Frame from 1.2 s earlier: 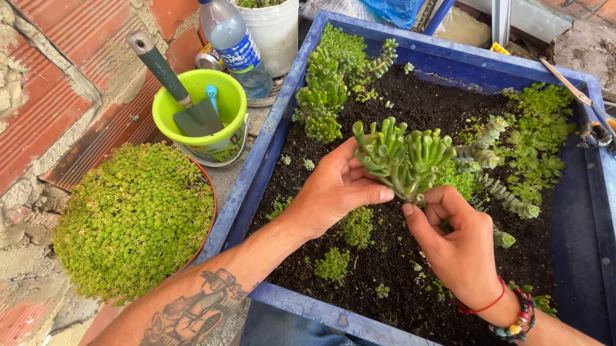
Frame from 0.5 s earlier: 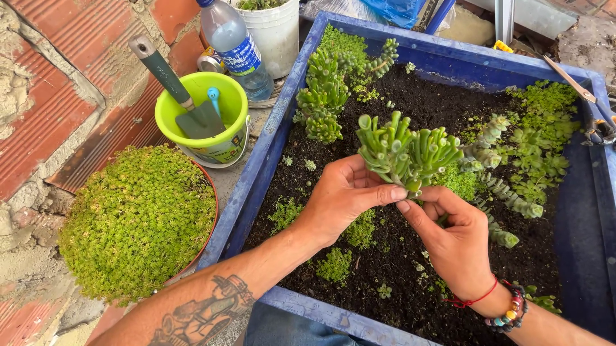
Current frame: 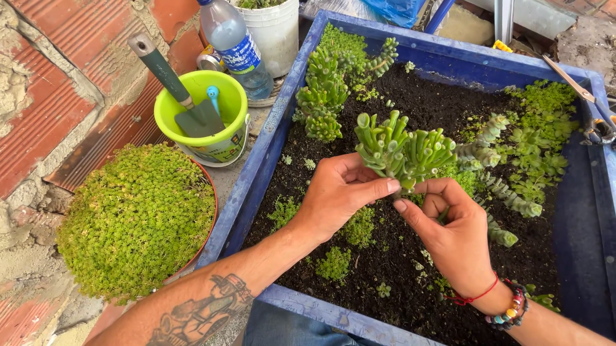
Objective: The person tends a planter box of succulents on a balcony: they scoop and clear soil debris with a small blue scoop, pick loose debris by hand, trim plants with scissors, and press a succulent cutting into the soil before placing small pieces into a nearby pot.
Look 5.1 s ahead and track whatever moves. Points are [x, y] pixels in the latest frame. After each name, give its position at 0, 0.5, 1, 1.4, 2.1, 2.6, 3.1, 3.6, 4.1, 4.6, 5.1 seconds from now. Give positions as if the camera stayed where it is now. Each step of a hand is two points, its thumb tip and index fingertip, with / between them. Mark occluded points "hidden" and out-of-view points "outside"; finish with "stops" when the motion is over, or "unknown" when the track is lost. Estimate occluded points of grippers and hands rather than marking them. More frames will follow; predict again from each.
green succulent cutting with tubular leaves: [404, 154] [409, 160] [423, 160] [424, 156] [427, 157] [415, 152] [404, 152] [391, 150] [410, 206] [414, 238] [368, 236]
small green succulent leaf: hidden hidden [419, 191] [419, 195] [418, 195] [405, 203] [405, 204] [441, 190] [485, 174] [430, 202] [384, 225]
left hand: [391, 189]/[394, 173] [389, 191]/[392, 185] [393, 197]/[397, 186] [399, 200]/[394, 196] [394, 205]/[393, 193] [388, 194]/[393, 183] [388, 197]/[396, 185] [383, 193]/[387, 182] [381, 235]/[378, 235] [378, 245]/[363, 247] [382, 240]/[384, 230]
right hand: [404, 207]/[414, 196] [404, 204]/[400, 207] [404, 205]/[411, 207] [408, 211]/[419, 208] [410, 215]/[424, 211] [407, 214]/[413, 207] [410, 214]/[415, 208] [441, 201]/[438, 199] [495, 182]/[480, 190] [456, 187]/[442, 205] [393, 222]/[392, 243]

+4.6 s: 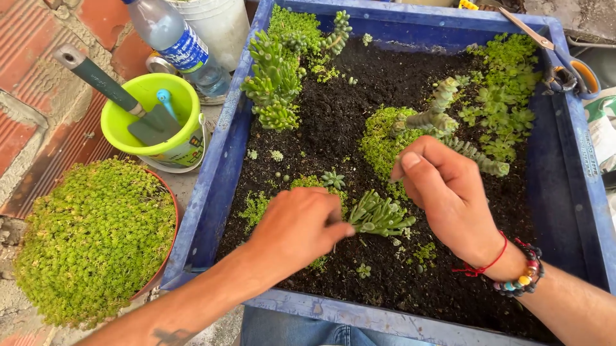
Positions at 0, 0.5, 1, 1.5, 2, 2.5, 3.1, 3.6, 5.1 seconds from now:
green succulent cutting with tubular leaves: [378, 216] [347, 224] stops
small green succulent leaf: [385, 179] [345, 208] [326, 226] [312, 204] [316, 196] hidden hidden hidden [24, 227]
left hand: [347, 228]/[331, 232] [342, 223]/[343, 214] [312, 232]/[315, 225] [296, 216]/[297, 207] [307, 234]/[303, 239] [276, 236]/[293, 200] [272, 222]/[280, 206] [256, 239]/[249, 238] [189, 251]/[168, 210]
right hand: [410, 160]/[399, 180] [356, 203]/[358, 224] [349, 176]/[347, 230] [323, 190]/[328, 211] [325, 181]/[319, 204] [321, 176]/[323, 196] [332, 235]/[329, 239] [285, 195]/[282, 207] [67, 192]/[6, 213]

